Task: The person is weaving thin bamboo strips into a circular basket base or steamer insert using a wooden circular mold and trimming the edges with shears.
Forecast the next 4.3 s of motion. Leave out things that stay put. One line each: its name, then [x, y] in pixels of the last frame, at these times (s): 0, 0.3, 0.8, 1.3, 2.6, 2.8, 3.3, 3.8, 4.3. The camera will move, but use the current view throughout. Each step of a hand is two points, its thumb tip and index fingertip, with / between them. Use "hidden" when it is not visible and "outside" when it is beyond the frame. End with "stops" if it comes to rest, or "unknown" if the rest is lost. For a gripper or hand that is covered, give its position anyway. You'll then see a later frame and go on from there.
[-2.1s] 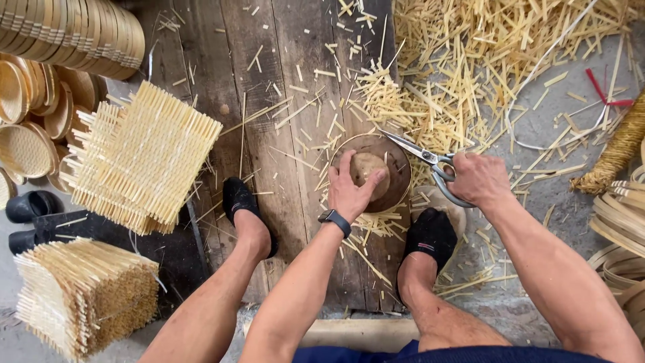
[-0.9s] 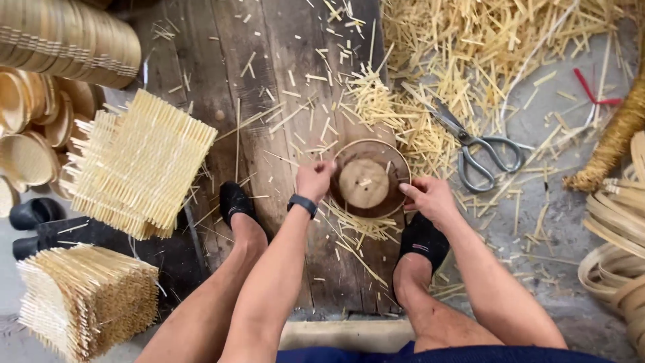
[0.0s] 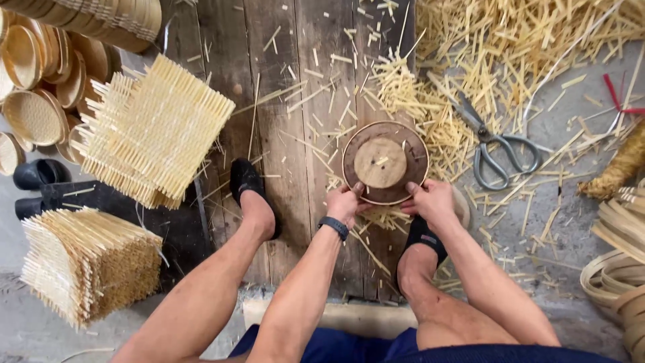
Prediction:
round wooden mold: [384, 163] [393, 174] [388, 187] [459, 190] [392, 170] hidden hidden hidden hidden
round woven bamboo basket: [385, 163] [390, 161] [383, 172] [359, 121] hidden hidden hidden hidden hidden
woven bamboo mat: [169, 126] [169, 126] [169, 126] [169, 126] [155, 98] [366, 152] [385, 167] [384, 155] [394, 160]
left hand: [360, 184]/[364, 184] [356, 183]/[355, 165] [365, 158]/[368, 153] [342, 151]/[340, 141] [187, 122]/[179, 107] [351, 195]/[366, 180] [341, 166]/[338, 161] [343, 156]/[335, 145] [320, 145]/[305, 134]
right hand: [407, 188]/[405, 191] [405, 180]/[428, 165] [375, 208]/[410, 177] [460, 204]/[480, 179] [436, 185]/[438, 181] [460, 164]/[430, 165] [423, 168]/[429, 159] outside outside

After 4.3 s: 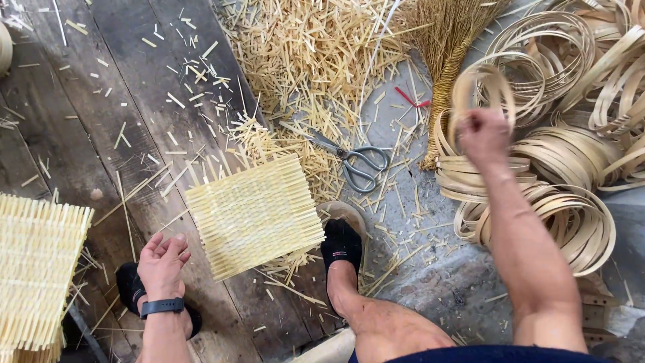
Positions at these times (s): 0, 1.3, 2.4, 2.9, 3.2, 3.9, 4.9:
coil of bamboo strips: [484, 106] [433, 130] [433, 130] [438, 136] [444, 128] [444, 112] [444, 112]
curved bamboo rim strip: hidden [313, 318] [332, 208] hidden hidden hidden hidden
curved bamboo rim strip: hidden hidden hidden hidden [420, 123] [324, 146] [326, 311]
left hand: [181, 239]/[162, 235] [213, 193]/[243, 233] [269, 218]/[286, 212] [208, 238]/[223, 226] [246, 238]/[254, 230] [292, 193]/[300, 180] [221, 202]/[257, 237]
right hand: [462, 123]/[465, 119] [254, 228]/[239, 225] [268, 318]/[279, 297] [416, 153]/[417, 148] [425, 172]/[429, 169] [300, 242]/[308, 221] [258, 233]/[252, 225]

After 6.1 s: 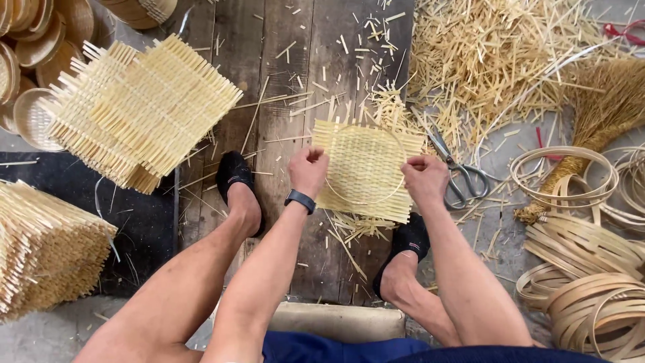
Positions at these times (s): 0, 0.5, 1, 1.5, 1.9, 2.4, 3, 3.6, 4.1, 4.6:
metal shears: [451, 165] [451, 165] [451, 165] [451, 165] [451, 165] [451, 165] [451, 165] [451, 165] [431, 164] [445, 178]
round wooden mold: hidden hidden hidden hidden hidden hidden hidden hidden [354, 162] [373, 159]
woven bamboo mat: [365, 169] [365, 169] [365, 169] [365, 169] [374, 168] [371, 166] [350, 169] [351, 169] [355, 165] [373, 161]
curved bamboo rim strip: [365, 164] [358, 178] [361, 183] [354, 191] [367, 167] [365, 169] [351, 165] [353, 169] hidden hidden
left hand: [324, 154]/[322, 151] [322, 174]/[317, 171] [326, 180]/[320, 175] [319, 185]/[313, 181] [357, 139]/[360, 136] [356, 136]/[359, 134] [352, 134]/[354, 135] [361, 148]/[361, 129] [336, 186]/[340, 177] [378, 179]/[383, 137]
right hand: [403, 167]/[406, 164] [394, 181]/[399, 178] [397, 184]/[403, 183] [388, 193]/[398, 190] [331, 203]/[342, 170] [339, 192]/[339, 168] [364, 137]/[364, 134] [512, 129]/[513, 131] [436, 197]/[449, 179] [425, 202]/[434, 199]

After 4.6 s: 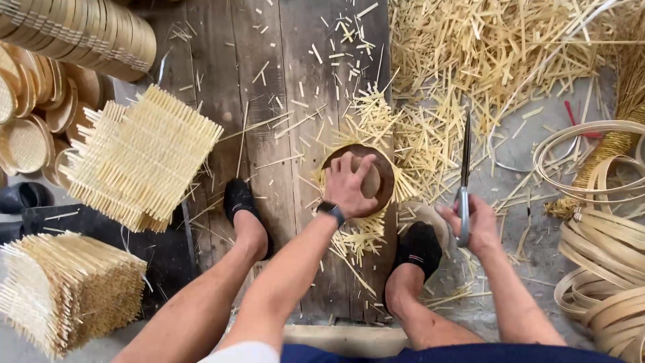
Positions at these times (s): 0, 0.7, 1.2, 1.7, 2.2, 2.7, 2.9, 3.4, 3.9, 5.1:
metal shears: [464, 187] [417, 210] [419, 182] [410, 179] [409, 179] [403, 175] [418, 182] [416, 181] [409, 177] [426, 177]
round wooden mold: [361, 179] [351, 183] [359, 187] [358, 186] [351, 184] [353, 190] [350, 186] [351, 189] [354, 186] [354, 192]
woven bamboo mat: [363, 182] [351, 185] [357, 189] [358, 189] [350, 186] [353, 190] [349, 187] [352, 189] stops
left hand: [372, 200]/[368, 155] [372, 200]/[347, 159] [377, 207]/[366, 165] [362, 215]/[374, 175] [371, 203]/[335, 165] [359, 220]/[359, 171] [362, 221]/[361, 176] [366, 205]/[357, 165] [367, 202]/[352, 165] [351, 219]/[371, 181]
right hand: [440, 217]/[453, 212] [407, 223]/[427, 221] [424, 196]/[446, 190] [417, 197]/[445, 183] [411, 192]/[439, 183] [412, 187]/[436, 180] [428, 191]/[444, 185] [439, 193]/[444, 185] [429, 198]/[441, 183] [436, 193]/[450, 195]

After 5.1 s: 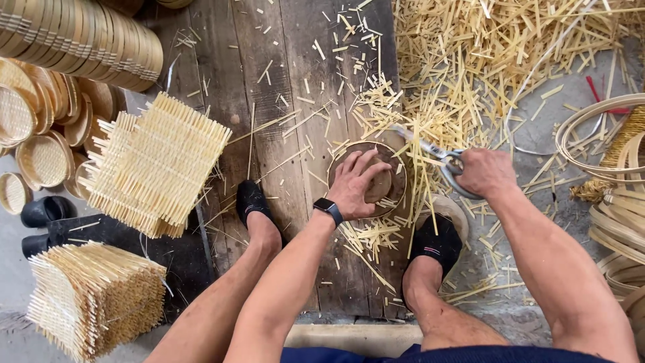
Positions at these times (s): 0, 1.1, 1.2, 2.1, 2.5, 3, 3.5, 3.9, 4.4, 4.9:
metal shears: [443, 156] [492, 149] stops
round wooden mold: [369, 178] [375, 191] [375, 181] [375, 178] [392, 176] [442, 198] [419, 201] [375, 184] [364, 181] hidden
woven bamboo mat: [369, 178] [376, 190] [376, 181] [372, 180] [380, 169] [365, 205] outside hidden hidden hidden
woven bamboo mat: [168, 158] [168, 158] [168, 158] [168, 158] [168, 158] [168, 158] [168, 158] [168, 158] [143, 166] [356, 194]
left hand: [368, 206]/[386, 166] [357, 152]/[352, 146] [338, 165]/[333, 162] [357, 206]/[358, 203] [376, 182]/[371, 167] [339, 200]/[337, 200] [389, 187]/[395, 200] [290, 172]/[278, 156] [182, 176]/[181, 161] [366, 243]/[371, 220]
right hand: [455, 172]/[470, 173] [409, 183]/[411, 184] [407, 184]/[409, 185] [404, 192]/[402, 198] [384, 191]/[412, 165] [462, 204]/[449, 171] [446, 210]/[434, 180] [408, 206]/[403, 201] [403, 204]/[398, 197] [407, 188]/[408, 178]

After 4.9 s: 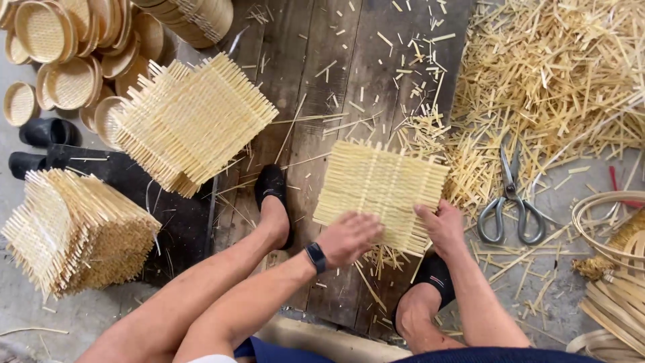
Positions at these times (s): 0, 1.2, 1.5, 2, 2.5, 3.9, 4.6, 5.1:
curved bamboo rim strip: hidden [639, 184] [512, 176] [439, 360] [416, 190] [386, 191] [389, 198] [387, 188]
left hand: [368, 247]/[381, 226] [393, 170]/[389, 157] [456, 184]/[468, 174] [427, 156]/[425, 217] [337, 136]/[356, 157] [345, 176]/[347, 174] [349, 184]/[348, 179] [344, 176]/[344, 169]
right hand: [416, 206]/[417, 198] [616, 232]/[617, 233] [475, 224]/[481, 218] [424, 226]/[423, 222] [515, 159]/[474, 167] [426, 198]/[434, 195] [430, 203]/[436, 202] [429, 193]/[436, 193]

